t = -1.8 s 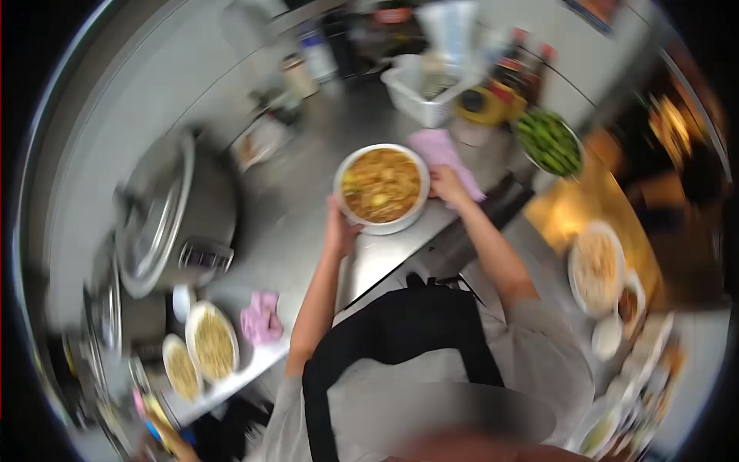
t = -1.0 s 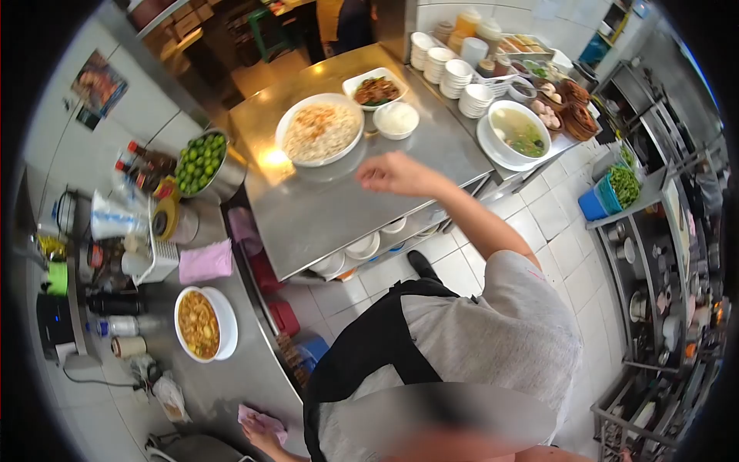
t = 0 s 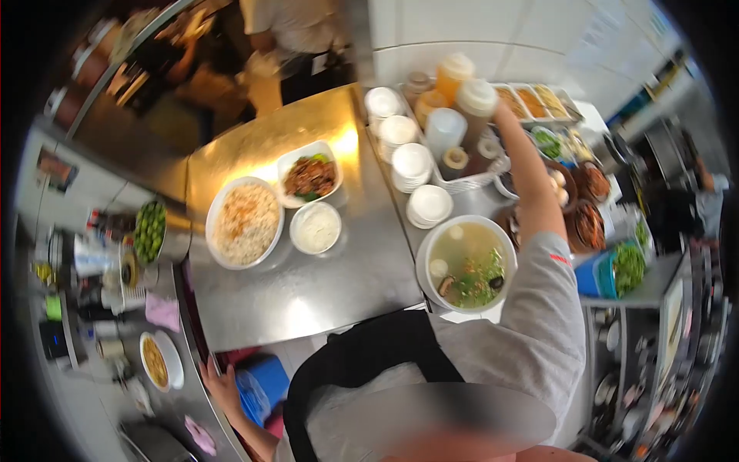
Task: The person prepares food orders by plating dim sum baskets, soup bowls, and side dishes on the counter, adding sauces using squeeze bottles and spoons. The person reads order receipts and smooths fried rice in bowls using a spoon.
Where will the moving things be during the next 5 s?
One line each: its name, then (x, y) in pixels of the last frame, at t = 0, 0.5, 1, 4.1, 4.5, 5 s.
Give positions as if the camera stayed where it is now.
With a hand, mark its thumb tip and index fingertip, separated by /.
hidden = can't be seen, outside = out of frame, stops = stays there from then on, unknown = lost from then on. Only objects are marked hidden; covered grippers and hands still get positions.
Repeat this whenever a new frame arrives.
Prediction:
left hand: (229, 369)/(209, 357) (226, 377)/(207, 369) (225, 424)/(211, 421) unknown
right hand: (468, 105)/(467, 98) (515, 47)/(508, 43) (134, 347)/(133, 347) unknown

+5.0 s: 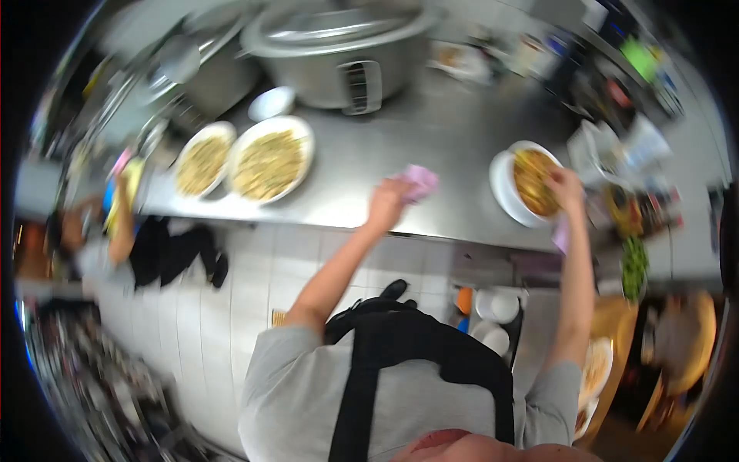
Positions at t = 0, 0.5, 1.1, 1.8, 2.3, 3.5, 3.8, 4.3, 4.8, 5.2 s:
crumpled pink cloth: (418, 182) (379, 255) (388, 276) (343, 281) (445, 266) (435, 174) stops
left hand: (407, 198)/(415, 182) (367, 257)/(365, 248) (395, 301)/(386, 273) (325, 290)/(339, 286) (445, 280)/(446, 278) (449, 330)/(472, 313) (411, 301)/(425, 279) (468, 356)/(493, 347) (455, 347)/(481, 338) (470, 240)/(478, 212)
right hand: (547, 179)/(550, 170) (532, 195)/(533, 175) (390, 269)/(370, 264) (347, 306)/(342, 300) (436, 306)/(441, 288) (498, 419)/(496, 395) (469, 390)/(476, 380) (482, 411)/(494, 407) (465, 400)/(478, 395) (522, 442)/(524, 447)

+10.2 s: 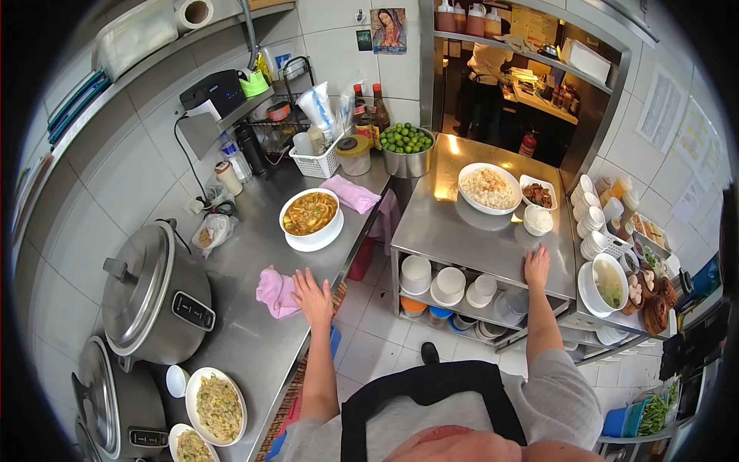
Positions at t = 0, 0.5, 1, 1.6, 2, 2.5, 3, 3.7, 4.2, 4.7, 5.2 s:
white bowl of clear soup with underplate: (606, 283) (606, 283) (606, 283) (606, 283) (607, 283) (591, 281) (527, 255) (469, 228) (472, 223) stops
large white bowl of garlic-topped rice: (490, 188) (490, 188) (490, 188) (490, 188) (490, 188) (490, 188) (490, 188) (490, 188) (483, 183) (469, 171) (468, 172)
right hand: (530, 252)/(542, 244) (530, 252)/(542, 244) (520, 273)/(532, 260) (620, 309)/(617, 310) (628, 296)/(625, 291) (614, 294)/(612, 287) (558, 259)/(553, 253) (506, 218)/(503, 217) (512, 198)/(504, 201) (503, 181)/(489, 192) (504, 183)/(489, 192)

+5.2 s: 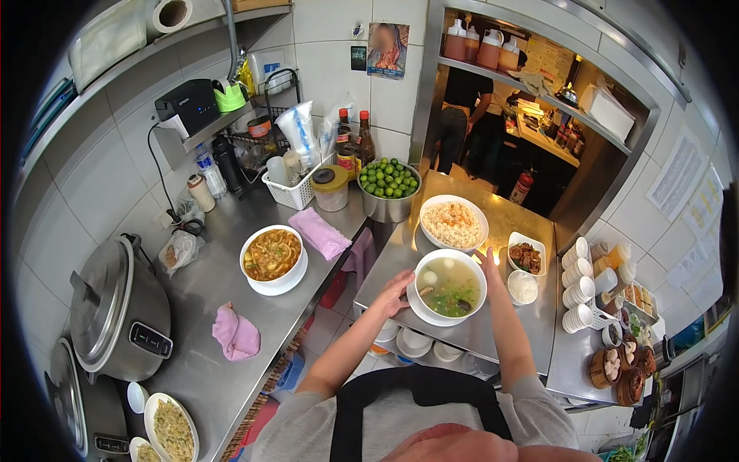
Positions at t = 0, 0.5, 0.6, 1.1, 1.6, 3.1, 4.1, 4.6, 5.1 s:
round white plate: hidden hidden hidden hidden hidden hidden (582, 399) (595, 389) (609, 360)
left hand: (414, 273)/(411, 271) (396, 288)/(393, 276) (405, 291)/(401, 278) (475, 328)/(472, 335) (521, 377)/(525, 370) (544, 396)/(544, 385) (573, 393)/(573, 382) (588, 381)/(582, 380) (604, 353)/(599, 350)
right hand: (490, 246)/(473, 251) (506, 280)/(490, 279) (511, 292)/(498, 290) (531, 361)/(513, 355) (553, 408)/(549, 409) (604, 384)/(607, 386) (637, 399)/(635, 399) (639, 391)/(638, 383) (638, 390)/(637, 388)

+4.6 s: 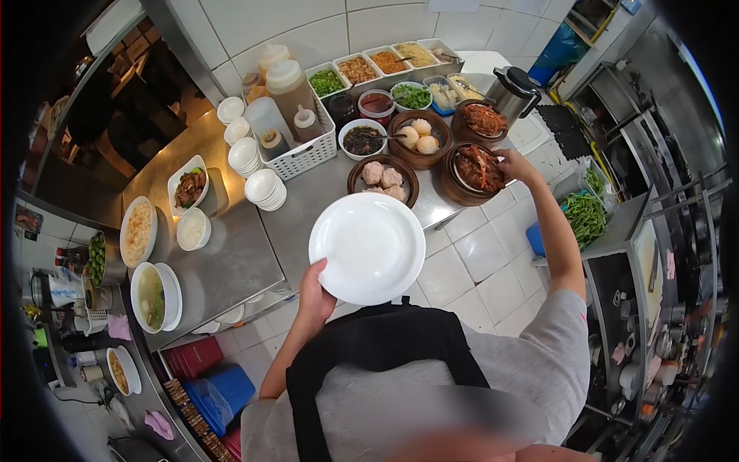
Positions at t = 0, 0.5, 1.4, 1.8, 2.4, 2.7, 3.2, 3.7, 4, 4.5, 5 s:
round white plate: (366, 248) (340, 206) (372, 188) (343, 186) (373, 156) (382, 139) (377, 146) (338, 180) (307, 227) (304, 228) (305, 222)
bamboo steamer of chicken feet with chili strips: (475, 172) (472, 174) (371, 171) (329, 181) (362, 146) (374, 128) (367, 135) (322, 173) (294, 221) (296, 220) (300, 214)
long metal spoon: (402, 59) (402, 59) (402, 59) (402, 59) (394, 70) (388, 73) (397, 65) (401, 60) stops
small metal sauce spoon: (387, 136) (387, 136) (387, 136) (387, 136) (387, 136) (387, 136) (387, 136) (387, 136) (387, 136) (368, 123) (366, 129)
left hand: (323, 260)/(334, 251) (296, 222)/(308, 210) (320, 187)/(336, 176) (298, 204)/(305, 191) (323, 168)/(337, 157) (333, 149)/(346, 140) (325, 156)/(343, 148) (294, 203)/(299, 189) (268, 255)/(272, 238) (262, 258)/(272, 240) (264, 250)/(276, 233)
right hand: (501, 166)/(490, 156) (497, 167)/(495, 163) (415, 105)/(418, 104) (384, 82)/(384, 86) (411, 52)/(406, 57) (411, 33)/(405, 41) (427, 32)/(420, 40) (411, 68)/(406, 71) (399, 102)/(400, 90) (371, 117)/(370, 118) (383, 112)/(377, 115)

